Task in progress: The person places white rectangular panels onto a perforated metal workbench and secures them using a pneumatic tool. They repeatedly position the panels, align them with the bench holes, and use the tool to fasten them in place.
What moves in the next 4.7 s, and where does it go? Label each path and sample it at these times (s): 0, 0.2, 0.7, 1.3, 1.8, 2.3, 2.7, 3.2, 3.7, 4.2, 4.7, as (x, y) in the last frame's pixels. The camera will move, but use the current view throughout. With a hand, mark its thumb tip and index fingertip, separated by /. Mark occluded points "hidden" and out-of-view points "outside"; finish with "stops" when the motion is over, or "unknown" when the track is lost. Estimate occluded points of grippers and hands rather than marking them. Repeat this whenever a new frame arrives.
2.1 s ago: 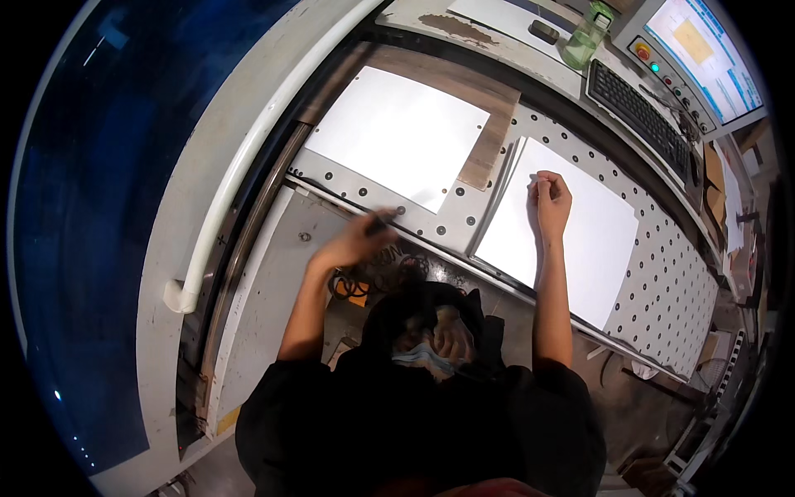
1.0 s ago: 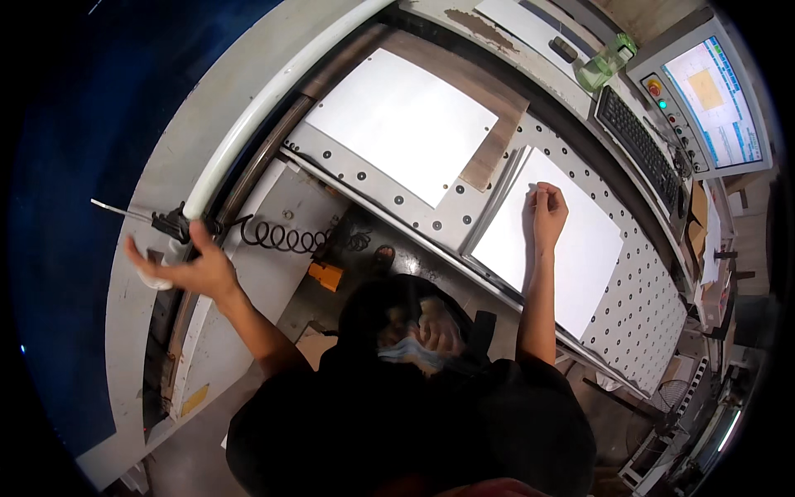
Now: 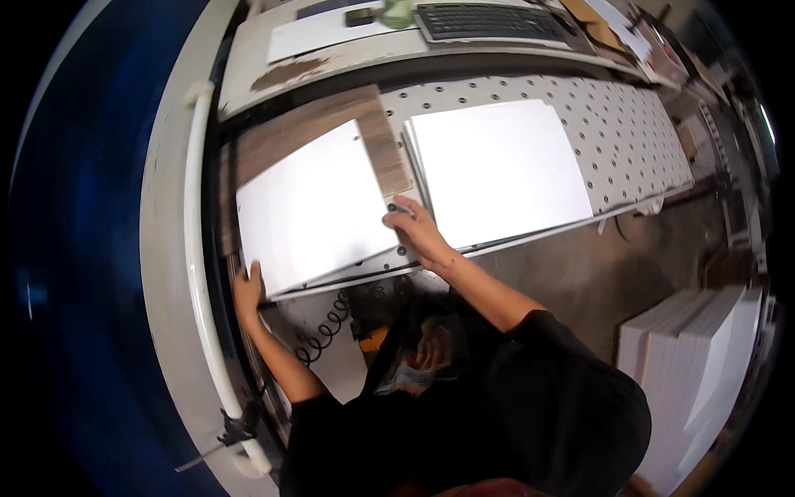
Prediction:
white rectangular panel: (313, 209) (327, 215) (494, 205) (607, 177) (609, 168) (616, 165) stops
white rectangular panel: (499, 171) (499, 171) (499, 171) (499, 171) (499, 171) (499, 171) (493, 166) (388, 164) (267, 176) (252, 169) (237, 174)
brown wooden board: (304, 129) (304, 129) (304, 129) (304, 129) (304, 129) (307, 160) (280, 168) (259, 177) (282, 164) stops
left hand: (258, 263)/(248, 270) (260, 270)/(255, 285) (415, 225)/(390, 206) (570, 242)/(576, 209) (457, 204)/(438, 181) (314, 198)/(272, 198) (281, 206)/(245, 205) (261, 202)/(244, 205) (270, 224)/(240, 238) (286, 198)/(250, 217) (261, 204)/(229, 215)
right hand: (384, 222)/(385, 208) (391, 252)/(376, 223) (561, 265)/(556, 243) (602, 220)/(598, 219) (601, 209)/(599, 233) (583, 186)/(592, 177) (564, 186)/(572, 173) (473, 171)/(480, 157) (370, 245)/(364, 219) (372, 261)/(363, 229) (372, 263)/(362, 230)

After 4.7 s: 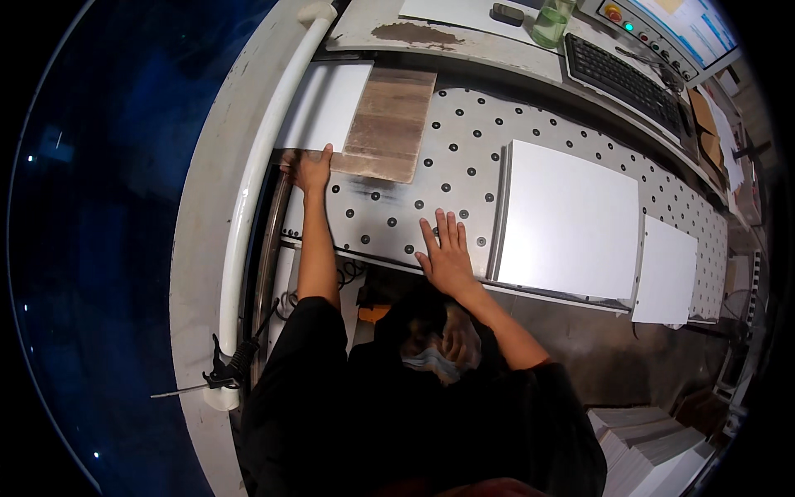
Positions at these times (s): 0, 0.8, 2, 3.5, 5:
black air blow gun: (227, 369) (227, 369) (227, 369) (229, 378) (529, 326)
left hand: (333, 146)/(296, 142) (336, 146)/(294, 146) (326, 152)/(286, 155) (382, 273)/(366, 251) (486, 316)/(484, 317)
right hand: (419, 253)/(425, 220) (409, 182)/(417, 153) (334, 185)/(333, 153) (246, 394)/(198, 366) (525, 339)/(525, 339)

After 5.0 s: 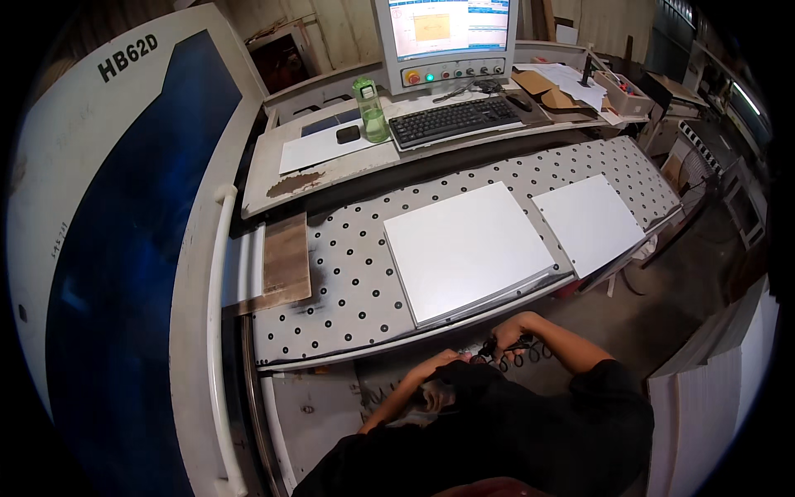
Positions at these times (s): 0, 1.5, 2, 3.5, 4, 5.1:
black air blow gun: (489, 349) (455, 379) (452, 391) (511, 367) (496, 358) (481, 258)
left hand: (459, 368)/(460, 370) (425, 395)/(431, 390) (413, 403)/(416, 405) (461, 378)/(460, 383) (418, 387)/(418, 394) (345, 284)/(332, 299)
right hand: (496, 362)/(499, 363) (454, 397)/(457, 394) (445, 407)/(449, 407) (500, 384)/(506, 381) (474, 376)/(484, 370) (464, 259)/(464, 269)

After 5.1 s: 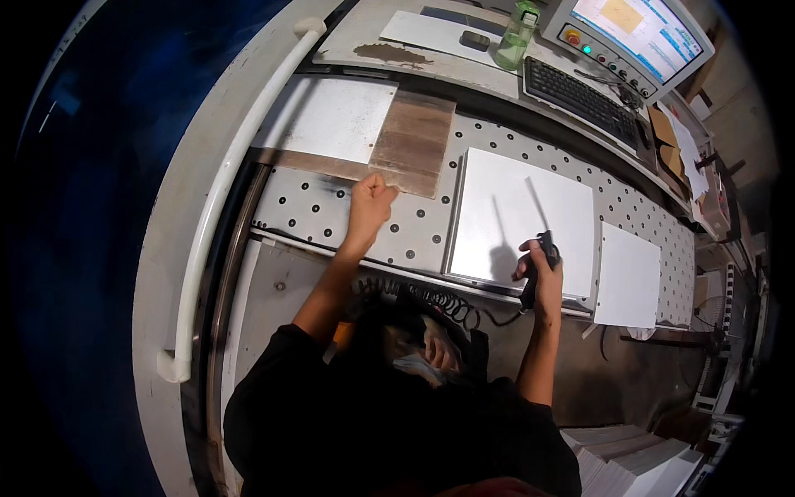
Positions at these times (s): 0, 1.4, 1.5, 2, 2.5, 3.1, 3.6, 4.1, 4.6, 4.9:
black air blow gun: (545, 252) (537, 287) (508, 287) (398, 246) (367, 261) (358, 262) (255, 247) (269, 186) (336, 279) (167, 290)
white rectangular panel: (328, 118) (352, 184) (351, 184) (345, 187) stops
left hand: (396, 189)/(375, 198) (394, 221)/(389, 197) (395, 223)/(390, 198) (409, 268)/(403, 234) (360, 265)/(378, 274) (353, 262)/(369, 277) (252, 250)/(269, 267) (265, 181)/(279, 203) (325, 280)/(335, 293) (182, 290)/(187, 273)
right hand: (531, 242)/(523, 249) (521, 284)/(521, 294) (493, 288)/(495, 299) (381, 266)/(394, 226) (465, 171)/(467, 161) (435, 165)/(431, 156) (379, 160)/(390, 136) (380, 157)/(389, 135) stops

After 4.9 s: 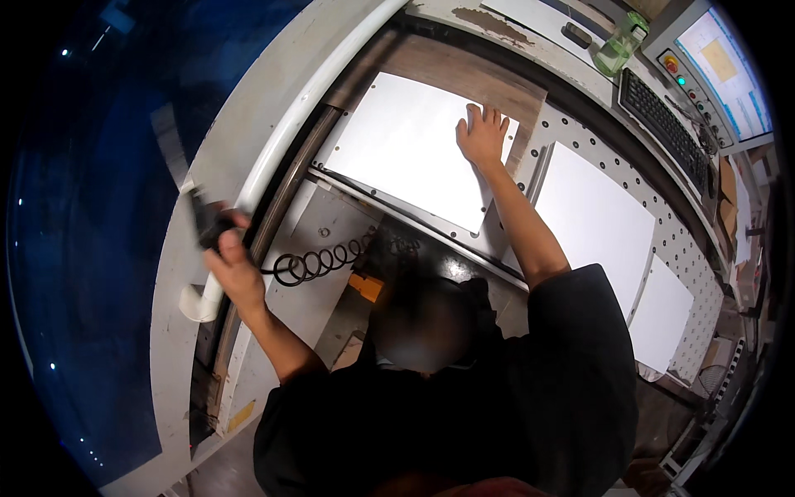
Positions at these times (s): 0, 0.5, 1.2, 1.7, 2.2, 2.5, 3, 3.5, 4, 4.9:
black air blow gun: (210, 225) (218, 276) stops
white rectangular panel: (416, 149) (416, 149) (434, 148) (477, 187) (597, 290) (625, 314) (648, 320) (653, 316) (653, 315) (661, 316)
brown wooden board: (460, 71) (460, 71) (460, 71) (460, 71) (460, 71) (460, 71) (460, 71) (460, 71) (460, 71) (448, 98)
left hand: (229, 229)/(236, 209) (236, 299)/(188, 304) (360, 152)/(339, 133) (393, 168)/(382, 166) (540, 287)/(544, 245) (581, 330)/(600, 303) (566, 327)/(580, 311) unknown
right hand: (464, 122)/(473, 105) (464, 131)/(477, 112) (448, 220)/(474, 203) (533, 275)/(539, 264) (594, 358)/(592, 351) (607, 347)/(604, 348) (629, 360)/(633, 367) (638, 350)/(641, 361) (633, 349)/(635, 358) (616, 287)/(633, 283)

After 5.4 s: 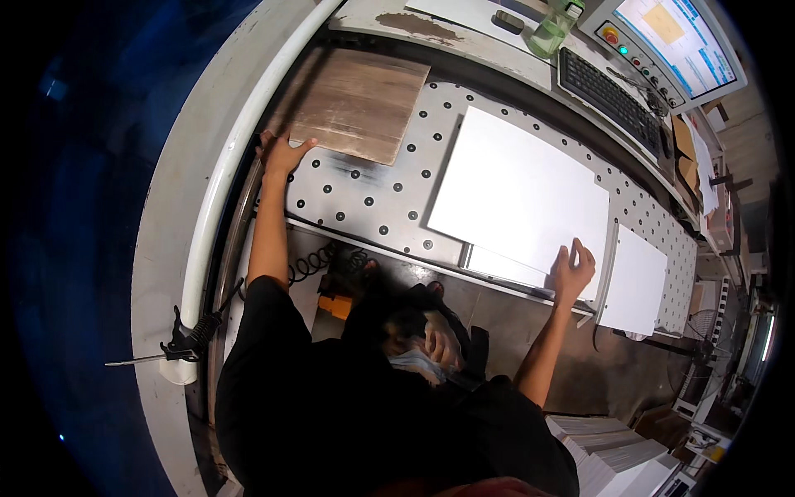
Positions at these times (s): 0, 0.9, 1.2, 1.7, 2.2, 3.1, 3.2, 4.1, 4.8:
white rectangular panel: (515, 193) (329, 102) (328, 89) (314, 85) (321, 84) (297, 86) (296, 87) (300, 89) (328, 86)
brown wooden board: (352, 103) (390, 108) (390, 108) (390, 108) (368, 97) (403, 90) (405, 91) (404, 88) (358, 98)
left hand: (318, 143)/(286, 125) (335, 153)/(296, 146) (336, 131)/(294, 129) (311, 121)/(274, 117) (313, 121)/(274, 119) (303, 127)/(265, 126) (303, 128)/(265, 127) (304, 127)/(268, 126) (317, 120)/(279, 118)
right hand: (562, 249)/(576, 240) (386, 219)/(398, 188) (384, 220)/(396, 189) (384, 221)/(396, 190) (390, 168)/(405, 136) (322, 156)/(325, 123) (319, 156)/(323, 123) (319, 155)/(323, 125) (335, 174)/(334, 148)

